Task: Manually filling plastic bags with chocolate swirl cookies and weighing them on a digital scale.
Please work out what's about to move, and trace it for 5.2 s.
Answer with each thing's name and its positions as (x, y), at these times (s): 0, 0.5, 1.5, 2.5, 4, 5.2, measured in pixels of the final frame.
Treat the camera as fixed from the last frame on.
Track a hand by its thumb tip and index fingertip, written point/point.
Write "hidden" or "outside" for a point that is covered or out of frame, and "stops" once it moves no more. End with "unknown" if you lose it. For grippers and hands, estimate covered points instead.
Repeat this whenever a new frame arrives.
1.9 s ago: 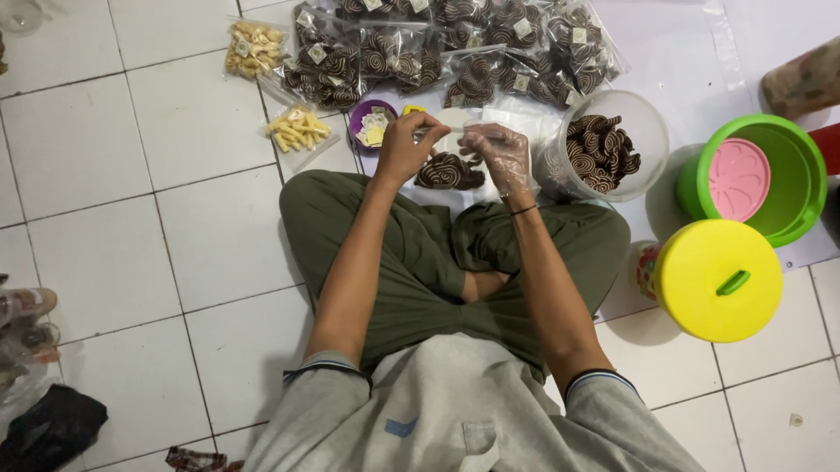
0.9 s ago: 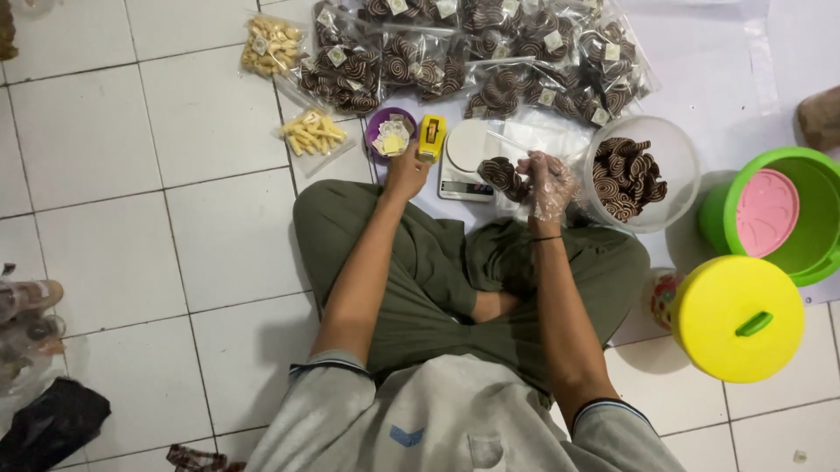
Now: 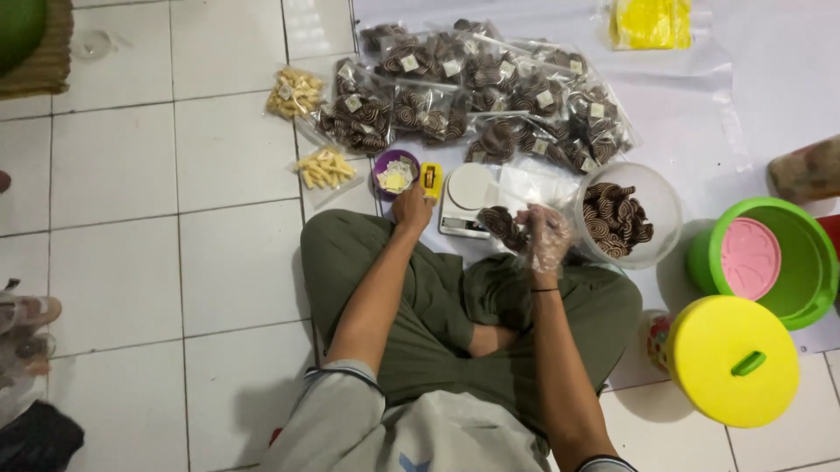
left hand: (434, 200)/(424, 194) (435, 188)/(429, 188) (438, 196)/(431, 196) (426, 204)/(427, 214) (429, 196)/(424, 198) (475, 198)/(501, 184)
right hand: (534, 202)/(529, 205) (518, 212)/(512, 222) (535, 216)/(530, 219) (552, 209)/(549, 209) (555, 206)/(552, 206) (513, 185)/(503, 184)

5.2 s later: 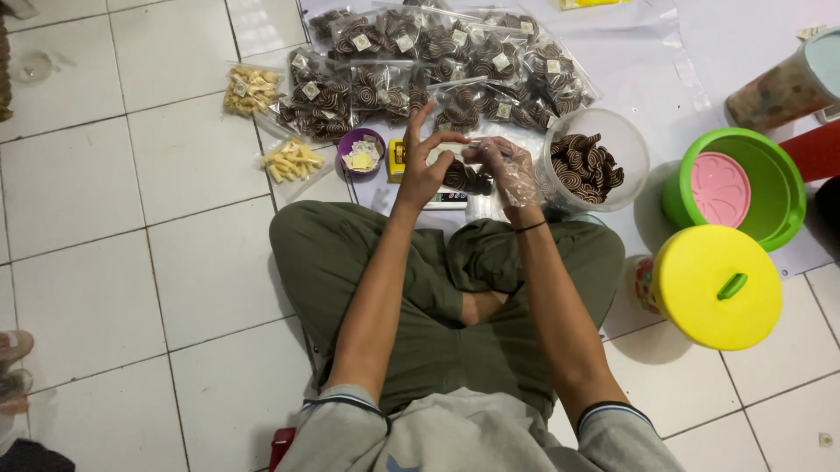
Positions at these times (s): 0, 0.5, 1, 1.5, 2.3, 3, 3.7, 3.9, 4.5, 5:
clear bag filled with chocolate swirl cookies: (465, 173) (463, 176) (458, 173) (456, 175) (461, 190) (452, 193) (478, 148) (473, 133) (485, 68) (500, 85)
left hand: (447, 156)/(469, 138) (467, 145)/(465, 134) (465, 148)/(435, 109) (465, 147)/(449, 144) (458, 176)/(457, 168) (443, 168)/(442, 166) (475, 165)/(464, 158) (461, 156)/(444, 144) (415, 150)/(414, 146) (460, 199)/(467, 198)
right hand: (479, 138)/(471, 140) (478, 137)/(472, 143) (470, 144)/(464, 144) (462, 145)/(456, 149) (466, 163)/(473, 167) (465, 168)/(462, 165) (491, 163)/(487, 161) (489, 148)/(489, 150) (492, 87)/(507, 86) (491, 183)/(484, 170)

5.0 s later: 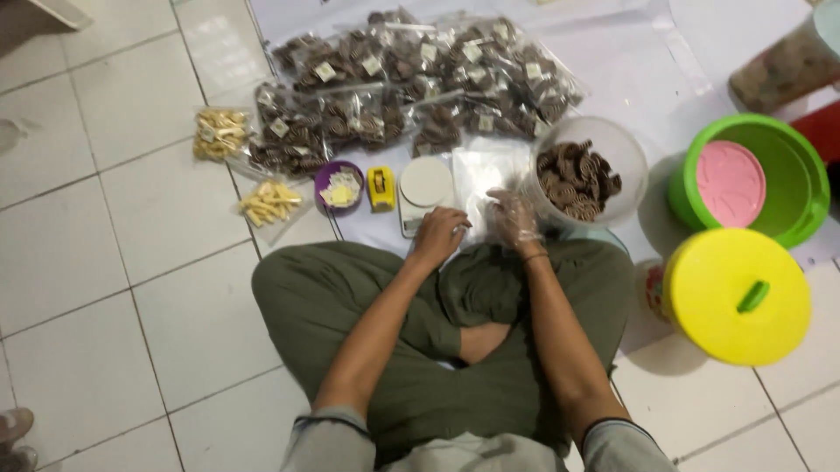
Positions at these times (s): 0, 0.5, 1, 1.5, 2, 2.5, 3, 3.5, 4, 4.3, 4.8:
empty clear plastic bag: (488, 184) (488, 184) (488, 184) (488, 184) (483, 194) (486, 195) (484, 218) (410, 173) (392, 186) (396, 186) (417, 197)
left hand: (462, 230)/(469, 228) (477, 236)/(480, 222) (470, 235)/(482, 236) (470, 236)/(476, 233) (473, 241)/(477, 229) (479, 235)/(483, 233) (488, 229)/(490, 226) (379, 185)/(379, 178) (375, 189)/(373, 180) (387, 191)/(390, 186) (400, 207)/(402, 218)
right hand: (494, 206)/(486, 193) (496, 230)/(486, 227) (496, 234)/(491, 229) (491, 233)/(488, 227) (495, 240)/(489, 229) (491, 230)/(486, 227) (504, 227)/(503, 228) (485, 238)/(463, 218) (475, 218)/(478, 217) (477, 225)/(479, 215) (471, 204)/(472, 196)

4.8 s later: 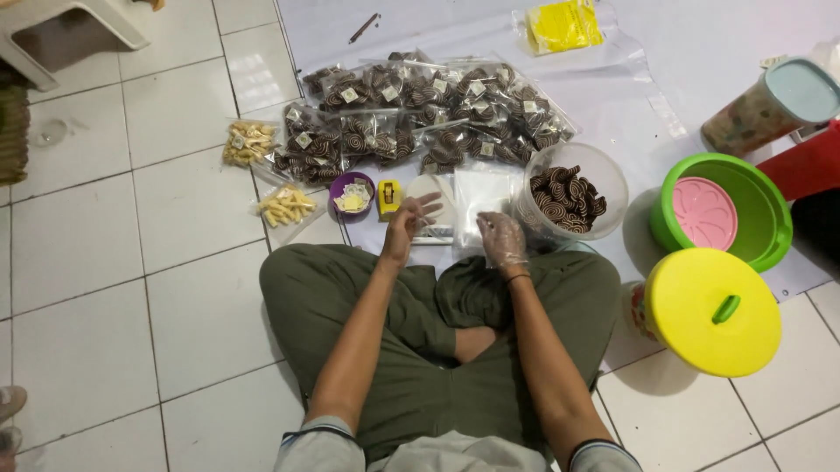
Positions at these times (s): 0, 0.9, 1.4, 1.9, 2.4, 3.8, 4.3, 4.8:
empty clear plastic bag: (430, 207) (440, 193) (449, 176) (478, 200) (494, 221) (506, 220) (489, 216) (497, 209)
left hand: (416, 210)/(418, 219) (432, 185)/(436, 180) (459, 190)/(433, 148) (482, 207)/(482, 188) (490, 222)/(492, 221) (495, 211)/(511, 202) (481, 200)/(489, 190) (487, 202)/(498, 183)
right hand: (478, 220)/(478, 214) (519, 181)/(513, 181) (496, 196)/(493, 191) (505, 192)/(502, 192) (498, 200)/(503, 191) (516, 207)/(525, 199) (551, 218)/(563, 205) (555, 214)/(558, 223)

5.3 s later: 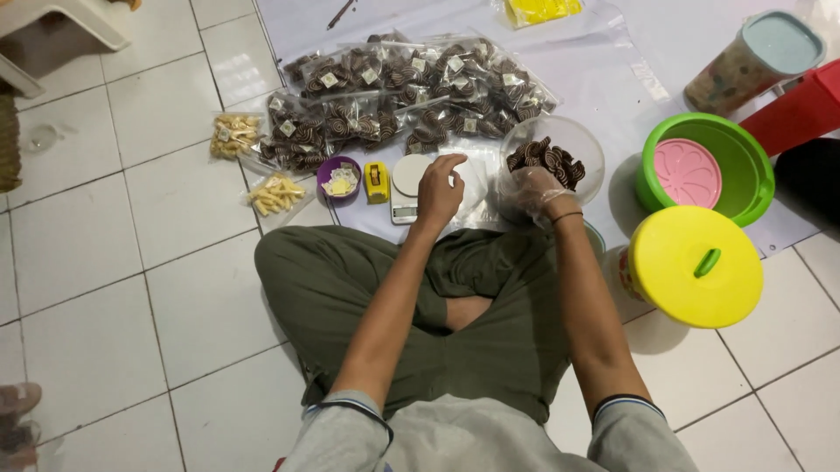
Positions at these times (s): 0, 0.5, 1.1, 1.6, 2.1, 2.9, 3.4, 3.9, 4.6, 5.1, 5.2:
left hand: (453, 176)/(466, 158) (454, 177)/(465, 158) (462, 185)/(471, 174) (468, 183)/(469, 176) (467, 178)/(470, 161) (465, 188)/(480, 172) (472, 191)/(476, 172) stops
right hand: (504, 194)/(512, 187) (522, 178)/(525, 165) (526, 187)/(525, 174) (532, 185)/(524, 173) (527, 171)/(531, 164) (480, 203)/(481, 170) (518, 178)/(528, 161) (525, 202)/(522, 193) (526, 194)/(525, 187) (493, 179)/(488, 171) (521, 165)/(515, 160)

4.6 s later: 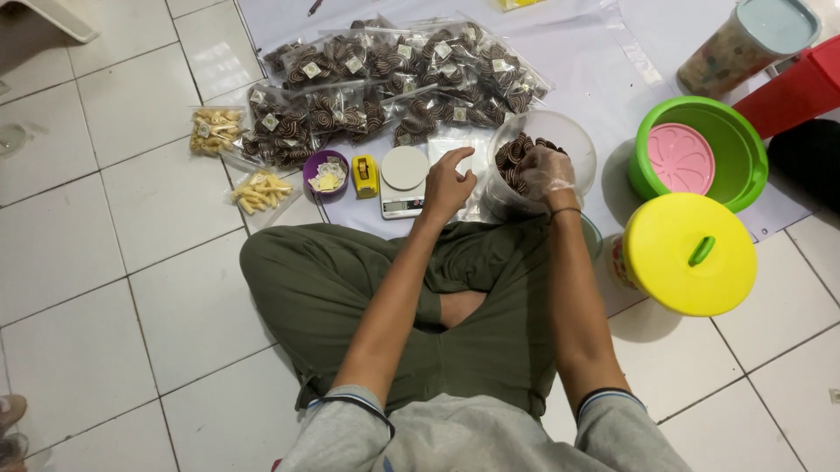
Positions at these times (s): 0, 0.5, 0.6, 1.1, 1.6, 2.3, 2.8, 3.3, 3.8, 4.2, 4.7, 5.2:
right hand: (523, 177)/(522, 170) (490, 163)/(485, 155) (519, 148)/(512, 142) (503, 190)/(506, 184) (509, 179)/(514, 173) (476, 152)/(477, 143) (501, 164)/(506, 144) (510, 164)/(513, 155) (516, 166)/(519, 157) (523, 166)/(522, 158) (526, 168)/(525, 157) (494, 153)/(504, 140)

